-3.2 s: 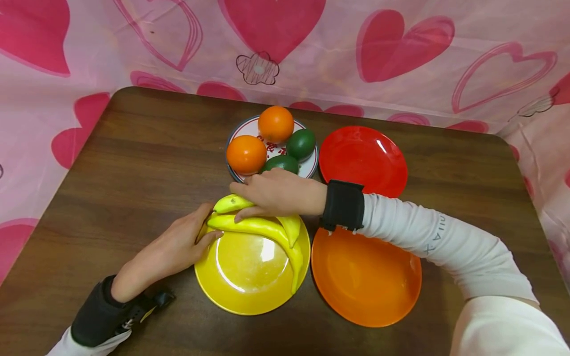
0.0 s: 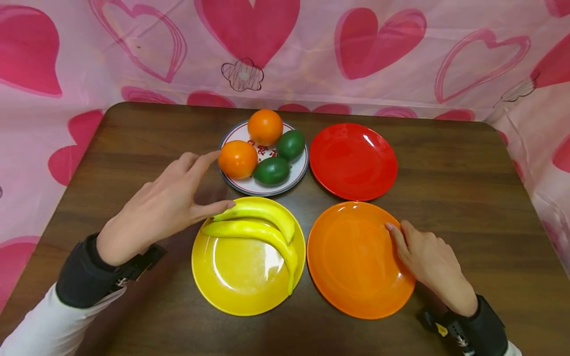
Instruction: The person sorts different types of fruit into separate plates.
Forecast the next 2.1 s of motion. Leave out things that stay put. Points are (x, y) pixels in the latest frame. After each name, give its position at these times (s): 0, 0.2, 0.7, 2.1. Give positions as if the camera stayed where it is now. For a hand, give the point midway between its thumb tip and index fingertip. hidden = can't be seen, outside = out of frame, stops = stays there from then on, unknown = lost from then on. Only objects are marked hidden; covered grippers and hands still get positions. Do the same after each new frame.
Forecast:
orange: (238, 160) (238, 160) (242, 160) (261, 152)
left hand: (220, 182) (237, 167) (252, 162) (271, 155)

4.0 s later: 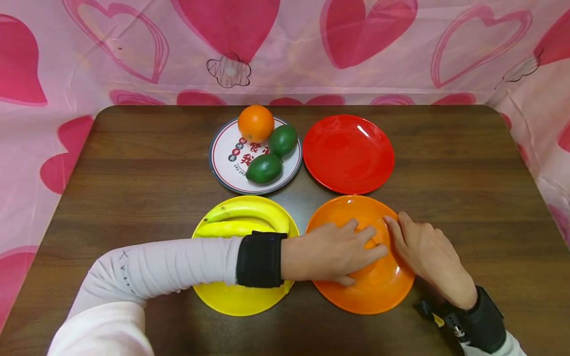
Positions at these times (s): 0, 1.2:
left hand: (366, 271) (312, 145)

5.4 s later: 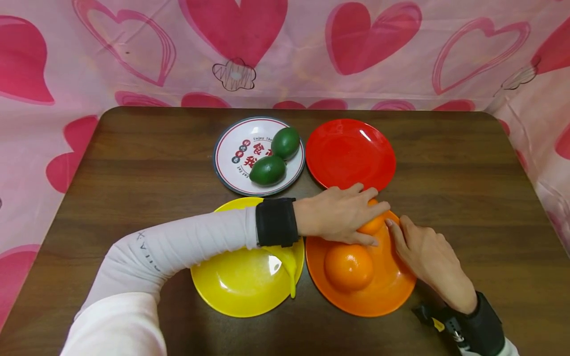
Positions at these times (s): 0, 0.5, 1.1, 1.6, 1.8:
left hand: (381, 227) (376, 213) (344, 202) (306, 176) (286, 167)
right hand: (394, 233) (394, 234) (406, 196) (383, 143) (378, 140)

